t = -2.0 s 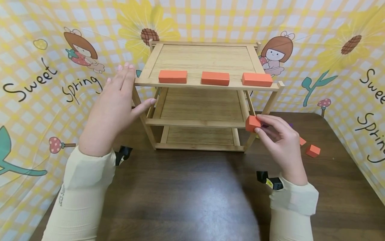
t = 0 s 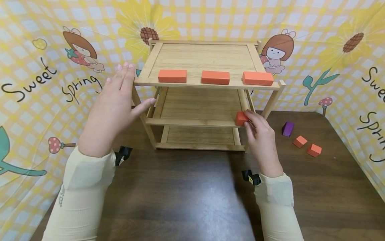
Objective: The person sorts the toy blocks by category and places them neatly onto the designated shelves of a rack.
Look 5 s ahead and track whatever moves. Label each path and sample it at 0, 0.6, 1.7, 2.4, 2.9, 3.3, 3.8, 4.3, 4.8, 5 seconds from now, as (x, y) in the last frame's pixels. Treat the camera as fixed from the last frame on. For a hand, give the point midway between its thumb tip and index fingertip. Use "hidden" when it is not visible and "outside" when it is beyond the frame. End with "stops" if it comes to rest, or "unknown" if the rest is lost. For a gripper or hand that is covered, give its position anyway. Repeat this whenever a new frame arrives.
right hand: (238, 117) (238, 118) (251, 116) (273, 115) (282, 119) (291, 126) (300, 134) (309, 142) (310, 145) (310, 147)

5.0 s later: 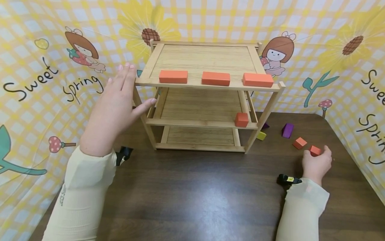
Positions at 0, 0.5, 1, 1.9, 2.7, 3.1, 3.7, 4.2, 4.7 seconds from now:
small orange cube: (315, 151) (315, 151) (315, 150) (311, 149) (310, 148) (311, 145) (307, 137) (303, 132) (298, 128)
right hand: (310, 148) (310, 149) (308, 148) (305, 146) (303, 145) (304, 142) (299, 133) (295, 127) (289, 123)

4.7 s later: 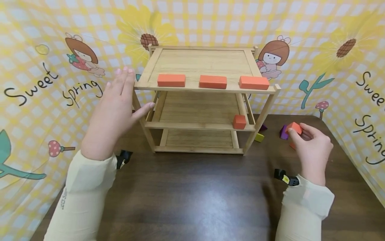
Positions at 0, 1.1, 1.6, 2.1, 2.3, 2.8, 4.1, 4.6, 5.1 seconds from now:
small orange cube: (294, 129) (284, 125) (271, 123) (262, 124) (258, 124) (245, 123) (221, 119) (213, 119) (207, 120)
right hand: (286, 125) (276, 122) (264, 122) (255, 122) (251, 122) (238, 122) (211, 119) (204, 119) (198, 120)

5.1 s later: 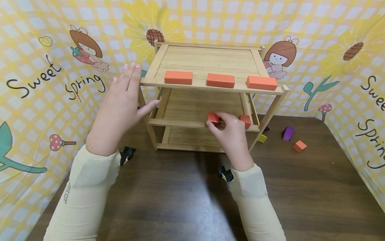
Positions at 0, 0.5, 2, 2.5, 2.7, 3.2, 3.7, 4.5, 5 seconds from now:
right hand: (203, 118) (201, 118) (202, 117) (207, 118) (211, 119) (226, 120) (248, 118) (275, 118) (287, 121)

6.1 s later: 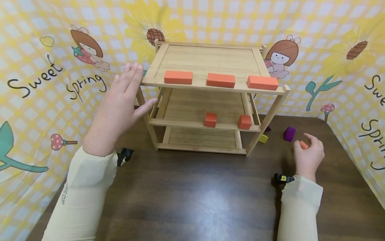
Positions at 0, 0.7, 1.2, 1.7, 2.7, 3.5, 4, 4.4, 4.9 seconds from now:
small orange cube: (304, 145) (304, 145) (302, 146) (300, 146) (294, 142) (290, 135) (288, 132) (285, 131) (284, 128)
right hand: (294, 136) (297, 144) (296, 145) (293, 145) (286, 141) (284, 133) (281, 130) (280, 129) (279, 127)

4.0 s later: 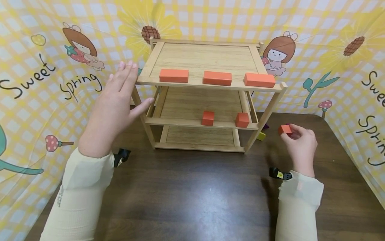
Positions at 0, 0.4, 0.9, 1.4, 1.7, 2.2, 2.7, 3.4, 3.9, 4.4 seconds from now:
small orange cube: (285, 130) (283, 129) (283, 127) (282, 124) (277, 123) (273, 123) (263, 124) (244, 122) (229, 119) (217, 116)
right hand: (279, 128) (277, 127) (276, 125) (276, 122) (272, 121) (268, 122) (260, 122) (241, 122) (225, 118) (212, 115)

